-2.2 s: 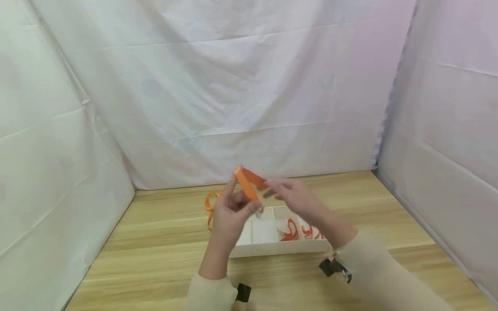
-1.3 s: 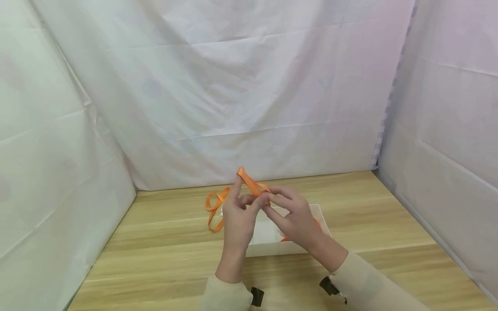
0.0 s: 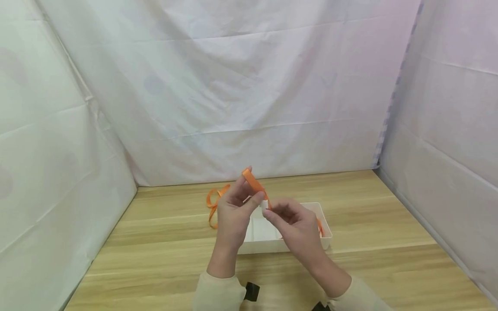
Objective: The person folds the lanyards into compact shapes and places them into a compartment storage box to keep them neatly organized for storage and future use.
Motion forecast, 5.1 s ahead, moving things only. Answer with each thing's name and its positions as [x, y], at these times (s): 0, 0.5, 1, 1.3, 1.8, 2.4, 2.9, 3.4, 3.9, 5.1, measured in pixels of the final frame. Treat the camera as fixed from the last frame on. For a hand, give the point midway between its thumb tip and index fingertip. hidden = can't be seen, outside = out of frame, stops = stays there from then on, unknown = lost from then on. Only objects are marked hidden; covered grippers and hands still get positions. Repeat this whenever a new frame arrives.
orange lanyard with white clip: [257, 187] [258, 187] [260, 186] [262, 206] [265, 206] [263, 203] [264, 205] [264, 205] [263, 204] [275, 209]
left hand: [259, 181] [260, 182] [266, 184] [263, 190] [265, 195] [258, 192] [262, 194] [265, 195] [265, 195] [274, 211]
right hand: [267, 214] [268, 213] [268, 210] [265, 221] [269, 226] [271, 223] [268, 226] [269, 227] [268, 223] [276, 215]

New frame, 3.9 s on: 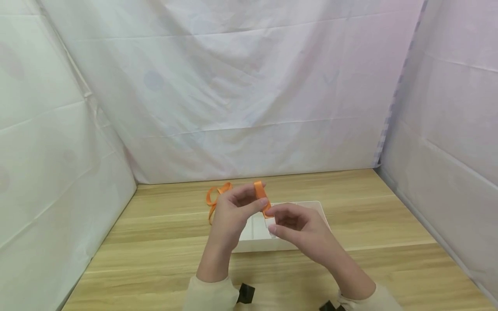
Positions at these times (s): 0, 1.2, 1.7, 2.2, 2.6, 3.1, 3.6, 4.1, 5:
orange lanyard with white clip: [265, 204] [277, 209] [278, 206] [276, 212] [275, 211] [276, 198] [276, 197] [269, 200] [267, 220]
left hand: [267, 195] [276, 211] [277, 207] [278, 210] [277, 208] [279, 199] [262, 196] [241, 215] unknown
right hand: [270, 223] [278, 215] [280, 217] [277, 219] [276, 216] [276, 206] [274, 201] [270, 204] [268, 227]

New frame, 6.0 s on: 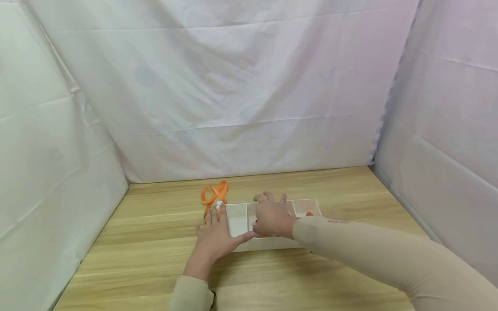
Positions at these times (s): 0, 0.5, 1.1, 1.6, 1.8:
left hand: [237, 218] [237, 217] [215, 201] [223, 204] [223, 205]
right hand: [259, 230] [261, 231] [264, 216] [256, 199] [255, 199]

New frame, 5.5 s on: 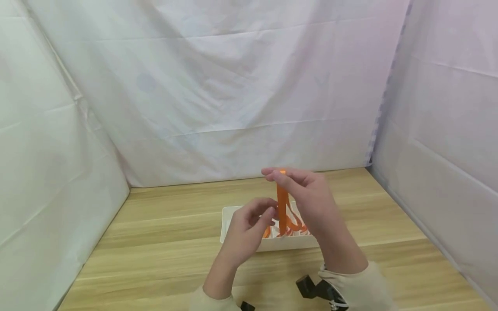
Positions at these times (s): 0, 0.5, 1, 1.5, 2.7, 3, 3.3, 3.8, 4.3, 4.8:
orange lanyard with white clip: [282, 201] [280, 207] [280, 207] [284, 206] [295, 205] [294, 204] [296, 204] [292, 201] [295, 200] [296, 202]
left hand: [279, 210] [279, 202] [279, 217] [282, 225] [288, 236] [288, 234] [289, 233] [285, 230] [289, 229] [296, 239]
right hand: [269, 176] [266, 188] [271, 184] [276, 180] [286, 174] [287, 173] [288, 171] [290, 171] stops

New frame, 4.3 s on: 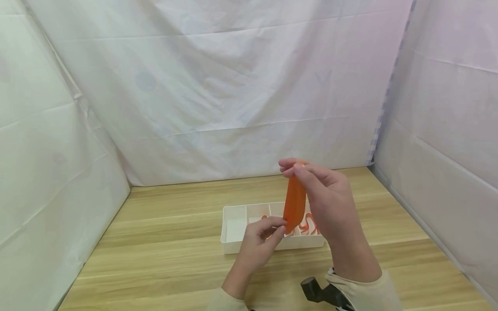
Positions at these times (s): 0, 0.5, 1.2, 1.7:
left hand: [289, 229] [296, 239] [288, 235] [286, 226]

